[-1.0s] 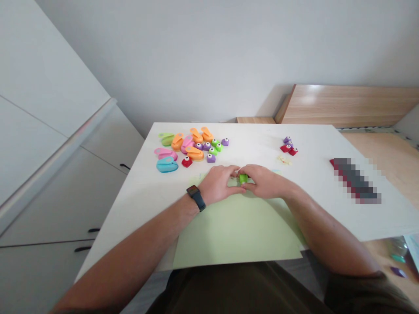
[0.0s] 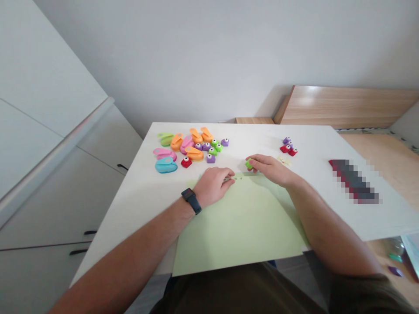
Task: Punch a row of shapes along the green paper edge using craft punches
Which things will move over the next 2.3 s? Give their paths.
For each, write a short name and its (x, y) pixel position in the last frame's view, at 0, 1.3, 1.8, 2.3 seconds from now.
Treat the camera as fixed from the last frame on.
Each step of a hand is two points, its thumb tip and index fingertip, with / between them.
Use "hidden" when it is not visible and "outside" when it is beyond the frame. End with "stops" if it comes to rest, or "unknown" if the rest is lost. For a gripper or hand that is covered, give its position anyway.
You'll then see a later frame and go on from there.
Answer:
small green craft punch: (249, 165) (278, 150) (289, 150) (281, 152)
right hand: (251, 161)/(246, 165) (278, 144)/(279, 153) (290, 144)/(290, 148) (281, 147)/(282, 146)

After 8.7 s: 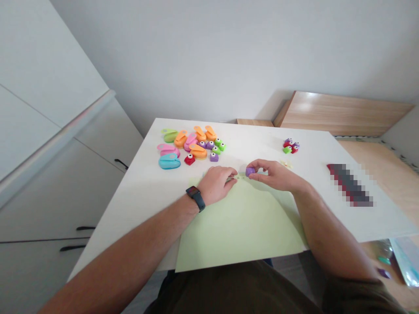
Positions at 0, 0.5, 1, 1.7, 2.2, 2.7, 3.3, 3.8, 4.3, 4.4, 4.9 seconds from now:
small purple craft punch: (250, 172) (250, 173) (249, 177) (249, 178) (249, 178) (250, 177) (250, 178) (250, 177) (259, 163) (261, 159) (272, 155)
right hand: (253, 176)/(248, 172) (252, 178)/(247, 172) (251, 185)/(246, 177) (251, 185)/(249, 181) (250, 185)/(248, 182) (250, 185)/(248, 182) (248, 185)/(248, 182) (251, 184)/(247, 178) (259, 166)/(255, 162) (262, 162)/(258, 157) (274, 151)/(269, 156)

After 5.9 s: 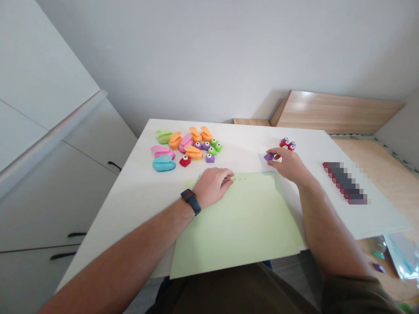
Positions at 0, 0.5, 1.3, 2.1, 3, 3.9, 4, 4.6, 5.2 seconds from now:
small purple craft punch: (269, 157) (267, 160) (265, 160) (267, 153) (269, 156) (267, 150) (267, 150) (279, 146) (280, 146)
light green paper sheet: (234, 221) (234, 220) (233, 220) (234, 220) (232, 230) stops
left hand: (231, 182)/(233, 178) (232, 181)/(233, 178) (231, 182)/(233, 178) (232, 181)/(233, 178) (236, 189)/(237, 188) stops
right hand: (269, 162)/(267, 154) (270, 164)/(264, 156) (269, 166)/(264, 153) (270, 152)/(266, 152) (271, 154)/(272, 153) (275, 153)/(277, 147) (276, 152)/(275, 146) (276, 154)/(278, 147) (253, 175)/(247, 172)

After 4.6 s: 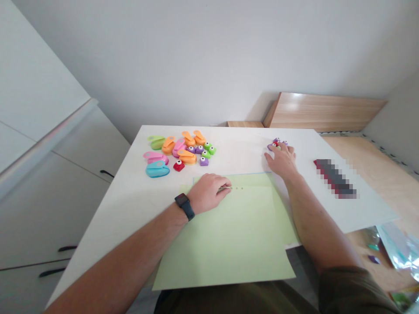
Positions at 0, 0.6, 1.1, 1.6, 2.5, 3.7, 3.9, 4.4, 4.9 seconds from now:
right hand: (268, 154)/(270, 147) (246, 176)/(240, 173) (256, 176)/(243, 179) (274, 164)/(266, 163) (277, 163)/(270, 161) (273, 154)/(270, 153) (270, 154)/(269, 153) (267, 154)/(265, 153) (262, 156)/(261, 153)

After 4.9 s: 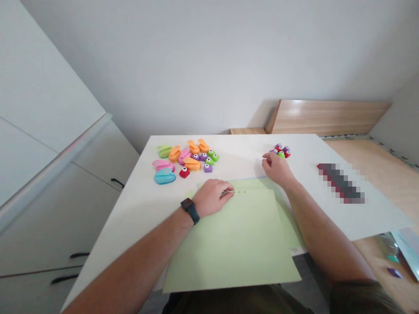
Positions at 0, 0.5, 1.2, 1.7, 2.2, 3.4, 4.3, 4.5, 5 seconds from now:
right hand: (265, 161)/(264, 158) (259, 164)/(259, 160) (258, 165)/(257, 161) (257, 166)/(256, 161) stops

